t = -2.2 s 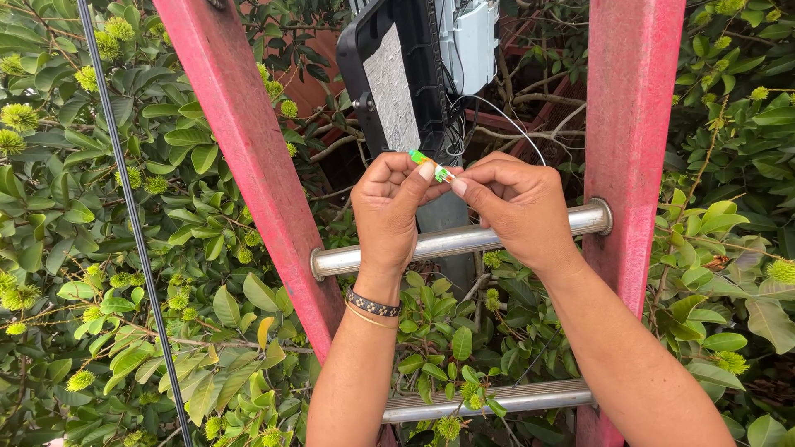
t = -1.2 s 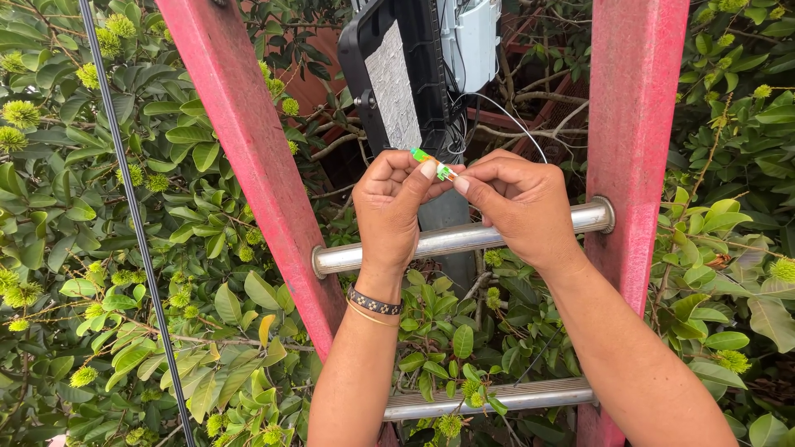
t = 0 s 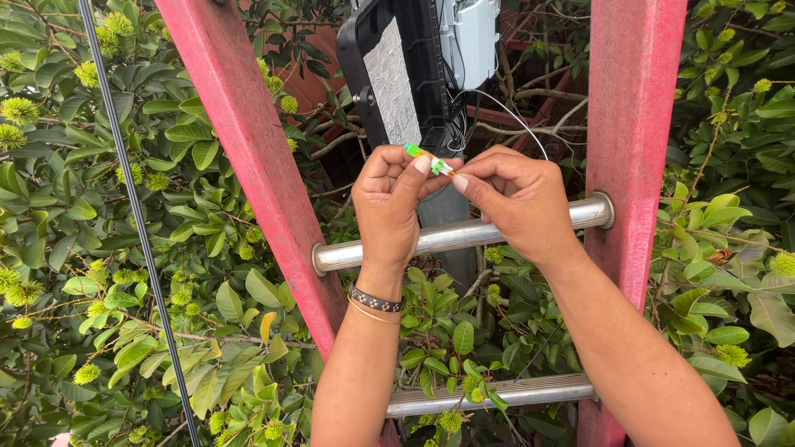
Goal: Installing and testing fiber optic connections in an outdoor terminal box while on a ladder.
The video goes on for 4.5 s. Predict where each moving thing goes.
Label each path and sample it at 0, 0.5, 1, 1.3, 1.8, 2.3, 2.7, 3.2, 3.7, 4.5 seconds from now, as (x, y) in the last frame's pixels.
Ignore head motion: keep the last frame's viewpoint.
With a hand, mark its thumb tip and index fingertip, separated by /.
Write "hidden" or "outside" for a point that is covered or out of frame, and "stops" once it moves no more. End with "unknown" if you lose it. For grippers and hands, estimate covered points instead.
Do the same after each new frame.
green and white fiber optic connector: (426, 159) (434, 156) (451, 169) (455, 176) (453, 176) (454, 176) (446, 175) (415, 158) (408, 158) (416, 157)
thin white fiber cable with orange tip: (452, 175) (504, 169) (515, 174) (524, 189) (503, 194) (502, 199) (488, 203) (458, 173) (452, 171) (451, 173)
left hand: (422, 160)/(423, 159) (426, 161)/(421, 163) (456, 179)/(454, 161) (459, 183)/(458, 167) (447, 173)/(450, 186) (445, 172)/(448, 175) (444, 173)/(445, 178) (406, 159)/(409, 165) (399, 156)/(399, 154) (406, 155)/(407, 155)
right hand: (460, 181)/(456, 180) (454, 188)/(462, 162) (468, 190)/(468, 179) (472, 194)/(470, 183) (466, 192)/(471, 184) (464, 195)/(470, 185) (457, 190)/(463, 181) (468, 182)/(463, 186) (464, 179)/(458, 172) (460, 178)/(457, 175)

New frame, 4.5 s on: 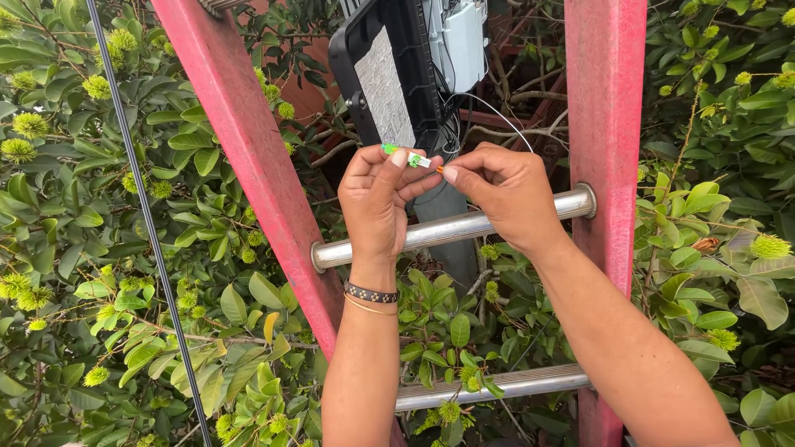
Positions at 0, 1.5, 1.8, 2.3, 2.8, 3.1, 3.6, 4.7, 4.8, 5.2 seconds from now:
left hand: (397, 154)/(398, 154) (411, 158)/(411, 156) stops

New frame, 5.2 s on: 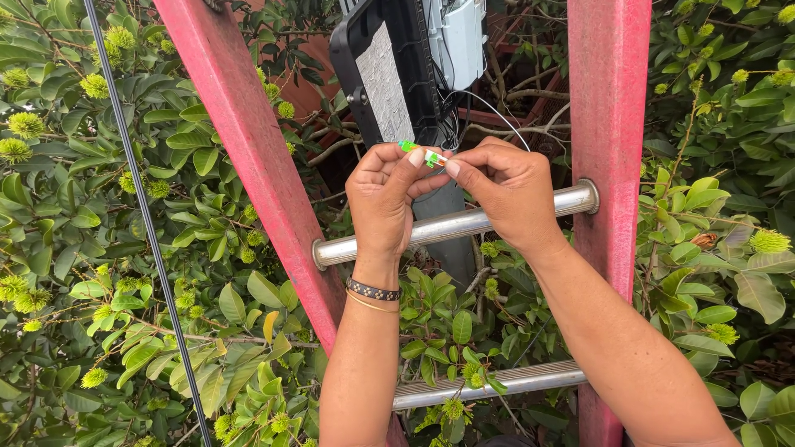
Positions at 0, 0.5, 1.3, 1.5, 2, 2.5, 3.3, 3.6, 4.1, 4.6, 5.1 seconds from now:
green and white fiber optic connector: (421, 153) (423, 152) (402, 150) (387, 162) (368, 153) (453, 171) (449, 181) (443, 182) (444, 185) (409, 170) (394, 170)
thin white fiber cable with orange tip: (443, 163) (445, 162) (454, 153) (452, 156) (452, 158) (493, 173) (505, 191) (491, 193) (493, 198) (473, 155) (434, 176)
left hand: (416, 153)/(415, 151) (417, 154)/(416, 153) (405, 153)/(394, 152) (416, 160)/(409, 138) (388, 139)/(397, 141) (420, 153)/(456, 156) (440, 184)/(442, 182) (436, 178)/(434, 182) (444, 181)/(440, 180) (409, 166)/(410, 167) (389, 169)/(388, 170)
right hand: (451, 169)/(447, 163) (450, 168)/(448, 163) (460, 164)/(456, 164) (459, 165)/(454, 166) (459, 167)/(457, 171) (452, 191)/(459, 179) (461, 195)/(463, 183) (455, 198)/(460, 189) (458, 197)/(462, 188) (474, 175)/(467, 165) (446, 182)/(438, 176)

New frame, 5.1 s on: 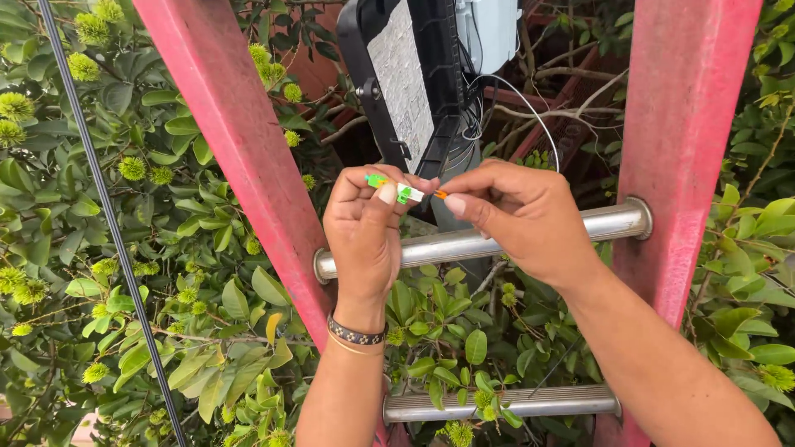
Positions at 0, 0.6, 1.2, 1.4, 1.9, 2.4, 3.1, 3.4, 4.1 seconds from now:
thin white fiber cable with orange tip: (441, 195) (432, 207) (431, 205) stops
right hand: (455, 204)/(446, 195) (445, 216)/(449, 215) (441, 212)/(445, 212) (439, 212)/(445, 211) (438, 212)/(441, 211) stops

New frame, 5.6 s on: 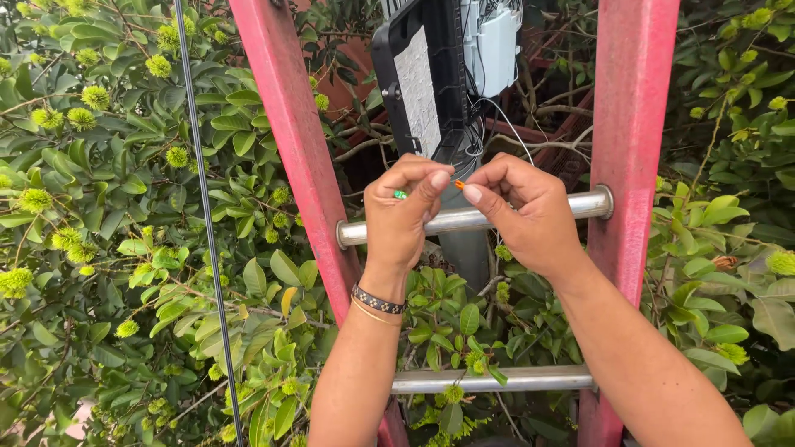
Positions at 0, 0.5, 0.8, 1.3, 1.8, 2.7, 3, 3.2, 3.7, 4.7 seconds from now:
green and white fiber optic connector: (400, 194) (463, 446) hidden hidden hidden hidden hidden hidden hidden hidden
thin white fiber cable with orange tip: (460, 185) (487, 232) (502, 260) (526, 303) stops
left hand: (446, 182)/(447, 173) (494, 446)/(498, 440) outside outside outside outside outside outside outside (522, 442)/outside
right hand: (471, 192)/(471, 190) (561, 228)/(556, 227) unknown

